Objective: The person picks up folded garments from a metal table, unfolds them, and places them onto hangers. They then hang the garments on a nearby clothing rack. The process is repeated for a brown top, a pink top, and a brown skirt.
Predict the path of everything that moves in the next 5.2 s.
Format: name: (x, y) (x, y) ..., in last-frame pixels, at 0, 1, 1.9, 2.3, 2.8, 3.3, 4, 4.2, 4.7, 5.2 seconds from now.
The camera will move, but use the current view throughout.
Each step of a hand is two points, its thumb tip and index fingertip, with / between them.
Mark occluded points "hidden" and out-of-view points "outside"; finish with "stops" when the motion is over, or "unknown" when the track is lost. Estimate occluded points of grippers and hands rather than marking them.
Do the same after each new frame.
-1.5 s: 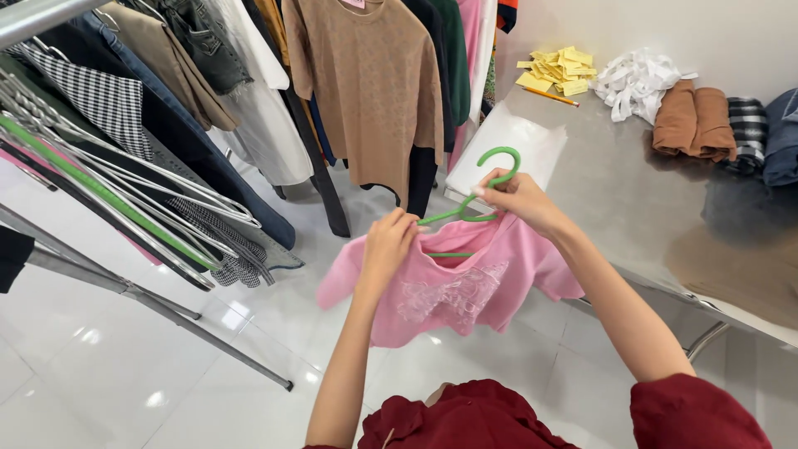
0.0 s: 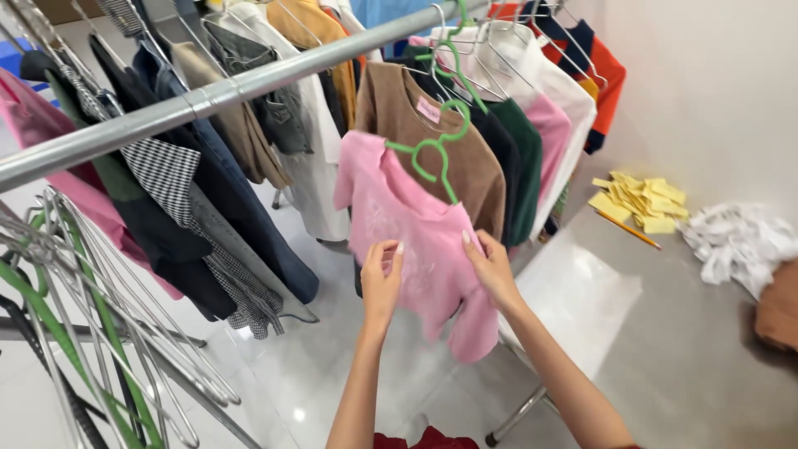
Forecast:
pink embroidered top: (415, 249) (404, 186) (440, 271) stops
brown top: (779, 312) (779, 312) (779, 312) (779, 312) (779, 312) (779, 312) (779, 312) (791, 316) (784, 362) (767, 385)
left hand: (401, 249)/(400, 244) (380, 221)/(386, 223) (589, 422)/(589, 423) outside outside outside outside (775, 353)/(753, 345) (784, 388)/(725, 345) (783, 405)/(754, 373)
right hand: (465, 237)/(462, 246) (453, 192)/(473, 171) outside outside outside outside (783, 338)/(778, 340) (786, 361)/(788, 370) (781, 413)/(769, 413) (787, 403)/(772, 404)

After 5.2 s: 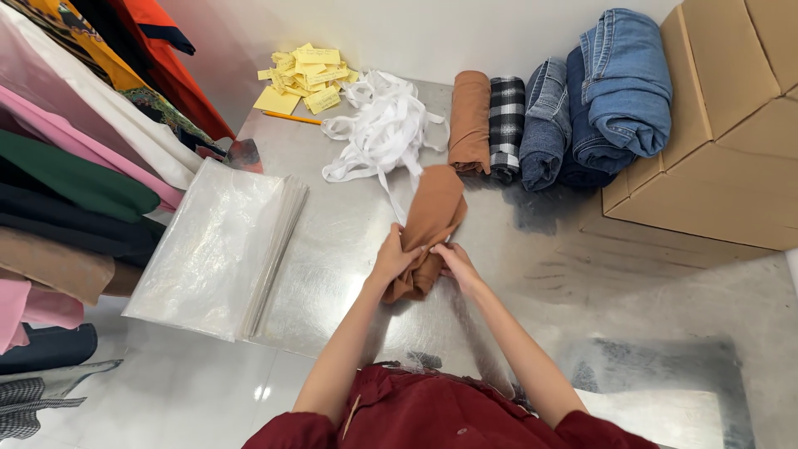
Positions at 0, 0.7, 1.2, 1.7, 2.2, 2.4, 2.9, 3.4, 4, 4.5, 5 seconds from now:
brown top: (428, 231) (434, 242) (466, 245) (547, 286) (579, 274) stops
pile of white ribbons: (380, 127) (380, 127) (380, 127) (380, 127) (392, 152) (401, 144) (401, 131) (396, 116) (396, 72) (393, 74) (377, 82)
left hand: (424, 251)/(406, 231) (420, 241)/(416, 242) (467, 248)/(450, 223) (541, 292)/(540, 288) (421, 248)/(426, 239) (431, 214)/(430, 210) (399, 206)/(391, 176) (393, 188)/(366, 141) (400, 111)/(378, 65) (393, 100)/(383, 81) (377, 128)/(378, 121)
right hand: (426, 248)/(438, 244) (420, 268)/(454, 243) (450, 248)/(488, 236) (557, 299)/(576, 286) (467, 256)/(466, 238) (426, 238)/(437, 216) (417, 190)/(461, 192) (370, 172)/(422, 149) (387, 85)/(411, 65) (403, 83)/(417, 78) (444, 143)/(450, 143)

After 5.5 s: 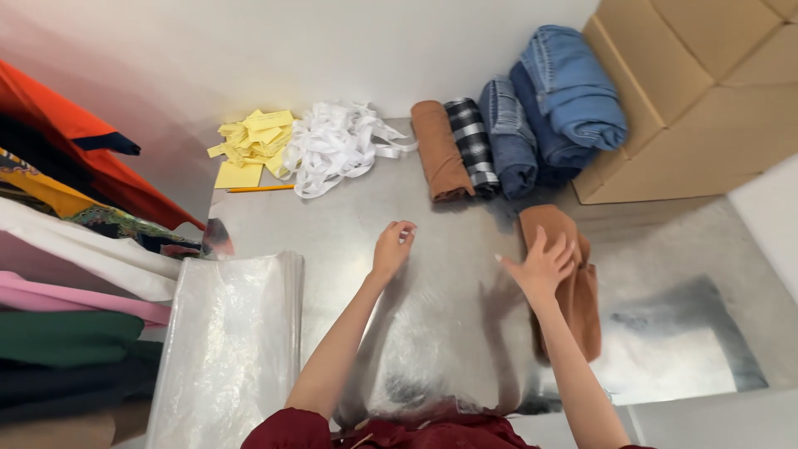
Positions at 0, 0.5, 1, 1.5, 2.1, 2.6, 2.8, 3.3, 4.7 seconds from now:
brown top: (561, 282) (544, 284) (505, 323) (510, 332) (426, 433) outside outside outside outside
left hand: (414, 233)/(417, 228) (470, 292)/(467, 289) (469, 334)/(469, 327) (474, 333)/(468, 321) outside/(411, 448) outside outside outside outside
right hand: (502, 260)/(540, 227) (530, 299)/(560, 269) (518, 375)/(523, 340) (532, 391)/(528, 349) (444, 430)/(438, 422) outside outside outside outside

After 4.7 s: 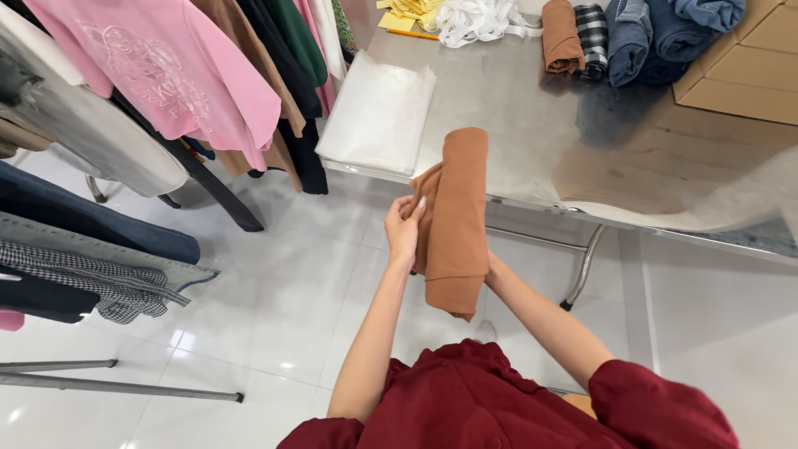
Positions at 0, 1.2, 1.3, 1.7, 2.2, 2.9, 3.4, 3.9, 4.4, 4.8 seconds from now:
brown top: (456, 222) (406, 245) (412, 248) (432, 254) (429, 244) (423, 249) (412, 247) (418, 248) (397, 258) (378, 270)
left hand: (426, 201)/(418, 197) (353, 186)/(354, 183) (357, 190)/(347, 192) (441, 231)/(423, 241) (428, 221)/(427, 223) (400, 207)/(414, 224) (416, 212)/(429, 208) (428, 221)/(398, 209) (376, 202)/(374, 211) (311, 219)/(313, 232)
right hand: (456, 177)/(429, 196) (434, 225)/(423, 227) (442, 214)/(426, 221) (452, 207)/(418, 223) (442, 194)/(416, 200) (426, 205)/(410, 200) (425, 206)/(410, 205) (403, 252)/(408, 216) (412, 220)/(409, 213) (433, 223)/(422, 205)

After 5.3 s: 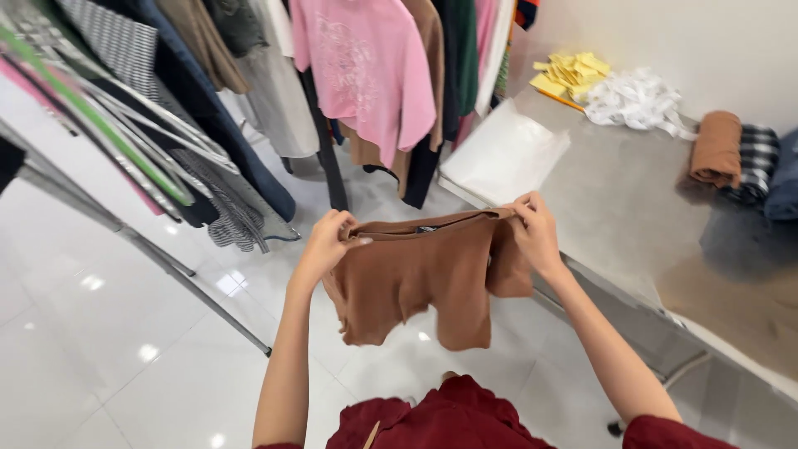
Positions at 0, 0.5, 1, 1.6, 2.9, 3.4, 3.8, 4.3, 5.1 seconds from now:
brown top: (426, 274) (365, 269) (233, 258) (223, 227) (229, 232) (222, 236) (224, 245) (217, 237) (218, 257)
green plastic hanger: (94, 112) (94, 112) (94, 112) (94, 112) (94, 112) (94, 112) (94, 112) (108, 83) (81, 59)
white wire hanger: hidden (183, 107) (183, 107) (177, 70) (182, 85) (194, 93) stops
left hand: (368, 244)/(356, 230) (283, 240)/(269, 245) (217, 223)/(203, 217) (216, 206)/(204, 204) (211, 197)/(202, 198) (208, 193)/(200, 195) (201, 180)/(197, 171) (207, 183)/(208, 178) (201, 187)/(191, 183)
right hand: (508, 212)/(502, 211) (405, 190)/(402, 207) (219, 110)/(215, 122) (221, 120)/(233, 131) (225, 90)/(229, 87) (213, 143)/(204, 131) (210, 158)/(191, 146) (213, 151)/(195, 119) (196, 128)/(214, 140)

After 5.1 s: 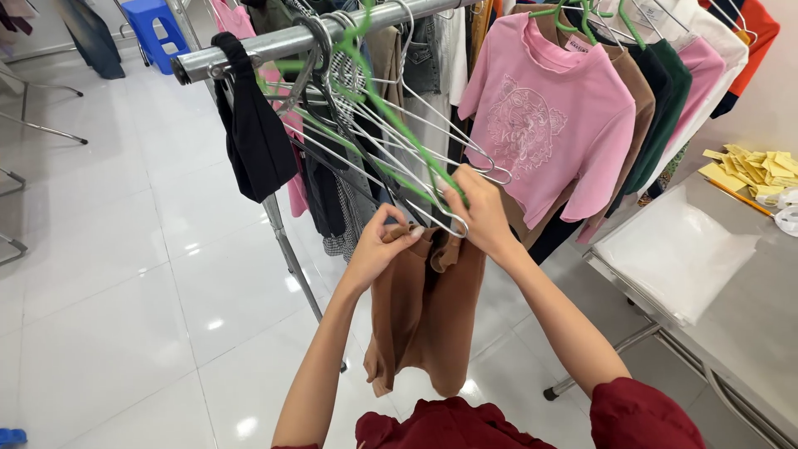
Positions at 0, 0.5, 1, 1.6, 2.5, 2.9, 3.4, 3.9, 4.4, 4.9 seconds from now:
brown top: (424, 306) (468, 347) (556, 420) (590, 421) (632, 428) (660, 423) (644, 440) (645, 430) (676, 433) outside
green plastic hanger: (387, 112) (478, 168) (688, 278) outside outside (729, 382) (759, 378) (715, 382) (760, 402) (747, 400)
left hand: (420, 233)/(409, 225) (489, 291)/(485, 294) (600, 356)/(590, 365) (658, 372)/(655, 373) (715, 358)/(712, 376) (643, 325)/(646, 337) (605, 388)/(599, 362) (642, 353)/(640, 356) (613, 313)/(603, 320) (584, 365)/(579, 367)
right hand: (445, 183)/(452, 195) (551, 273)/(546, 297) (689, 331)/(665, 310) outside (784, 435)/(727, 442) (745, 404)/(730, 394) outside/(768, 407) (762, 397)/(765, 418) (777, 388)/(797, 413) (691, 354)/(711, 371)

